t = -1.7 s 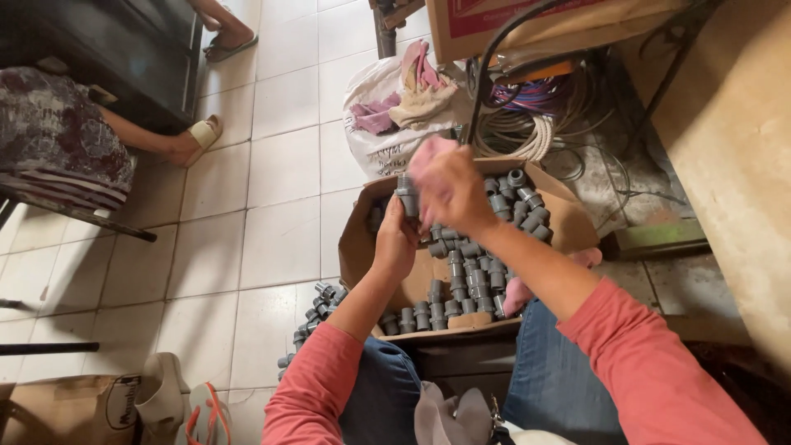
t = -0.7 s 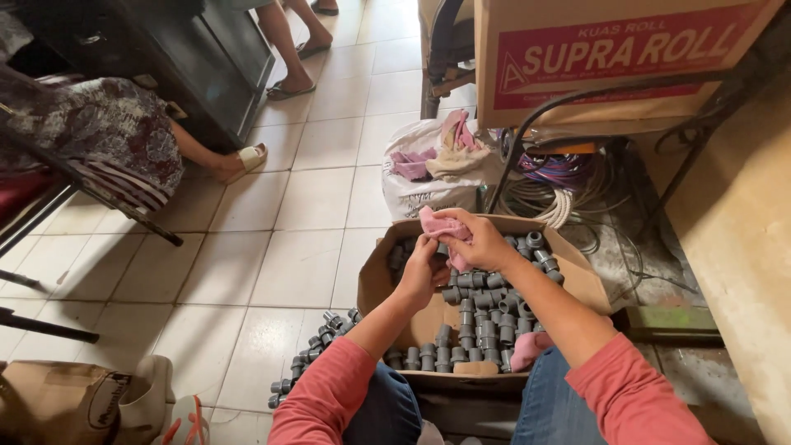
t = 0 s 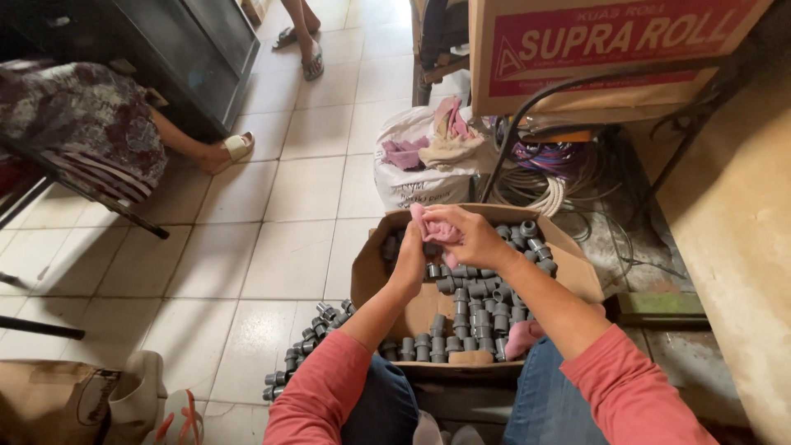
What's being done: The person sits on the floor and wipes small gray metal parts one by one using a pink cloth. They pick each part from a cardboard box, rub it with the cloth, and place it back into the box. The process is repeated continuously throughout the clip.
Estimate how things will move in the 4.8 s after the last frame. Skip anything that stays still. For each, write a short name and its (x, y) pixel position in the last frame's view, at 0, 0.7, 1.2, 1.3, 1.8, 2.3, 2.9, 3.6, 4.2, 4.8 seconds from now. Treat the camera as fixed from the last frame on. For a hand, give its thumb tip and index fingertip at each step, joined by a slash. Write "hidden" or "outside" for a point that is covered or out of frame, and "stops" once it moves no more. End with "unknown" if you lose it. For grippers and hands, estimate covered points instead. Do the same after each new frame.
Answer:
pink wiping cloth: (435, 231) (455, 212) (451, 214) (462, 209) (445, 211) (463, 225) (458, 220) (479, 226) (495, 220) (535, 212)
gray pipe fitting: (431, 250) (446, 250) (443, 259) (447, 247) (426, 238) (432, 245) (435, 244) (294, 358) hidden hidden
left hand: (422, 211)/(440, 221) (423, 229)/(445, 246) (438, 235)/(446, 251) (431, 230)/(449, 246) (409, 215)/(432, 228) (415, 217)/(429, 233) (413, 221)/(429, 223) (286, 351)/(294, 357) (329, 296)/(324, 290) (460, 276)/(466, 265)
right hand: (427, 242)/(423, 216) (462, 195)/(459, 212) (455, 203)/(465, 221) (474, 188)/(471, 203) (451, 203)/(447, 195) (488, 187)/(468, 212) (477, 191)/(455, 218) (478, 199)/(471, 221) (496, 203)/(491, 211) (532, 197)/(530, 200)

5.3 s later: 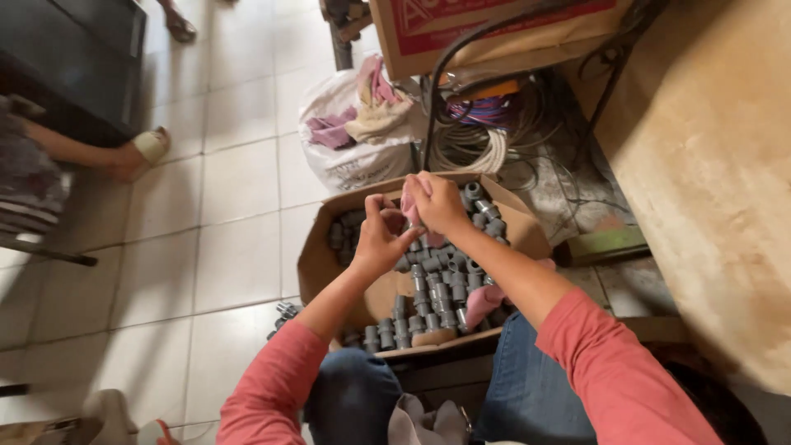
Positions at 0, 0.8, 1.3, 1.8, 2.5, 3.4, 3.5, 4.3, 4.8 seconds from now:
pink wiping cloth: (415, 208) (362, 224) (362, 223) (359, 223) (375, 233) (351, 226) (347, 230) (381, 211) (381, 214)
gray pipe fitting: (404, 226) (375, 227) (358, 228) (349, 210) (355, 229) hidden hidden (352, 230) (364, 238)
left hand: (421, 229)/(392, 209) (375, 242)/(376, 229) (368, 232)/(369, 218) (365, 229)/(350, 216) (348, 231)/(350, 213) (334, 221)/(356, 221) (329, 223)/(351, 224) (328, 227)/(332, 223) (354, 229)/(359, 250)
right hand: (411, 182)/(417, 197) (357, 236)/(356, 227) (359, 220)/(352, 206) (364, 211)/(367, 195) (365, 214)/(364, 199) (356, 245)/(344, 242) (356, 251)/(342, 248) (369, 203)/(373, 190) (373, 187)/(375, 194)

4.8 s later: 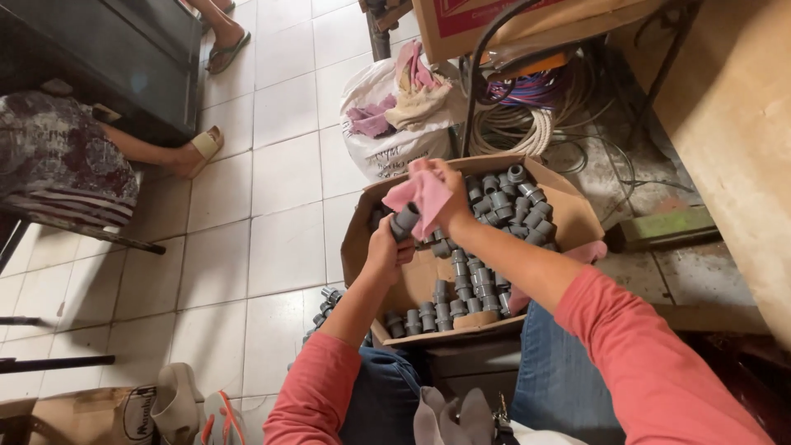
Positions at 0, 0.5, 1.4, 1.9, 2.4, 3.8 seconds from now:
pink wiping cloth: (420, 198) (406, 215) (411, 222) (403, 224) (404, 214) (431, 212)
gray pipe fitting: (404, 222) hidden hidden (396, 199) (398, 222) (411, 217)
left hand: (394, 214)/(400, 234) (398, 218)/(400, 233) (391, 210)/(416, 237) (389, 202)/(399, 206) (390, 209)/(406, 213) (402, 194)/(416, 189)
right hand: (413, 171)/(415, 178) (405, 175)/(404, 178) (392, 194)/(396, 191) (395, 228)/(389, 224) (400, 205)/(392, 206) (408, 188)/(418, 179)

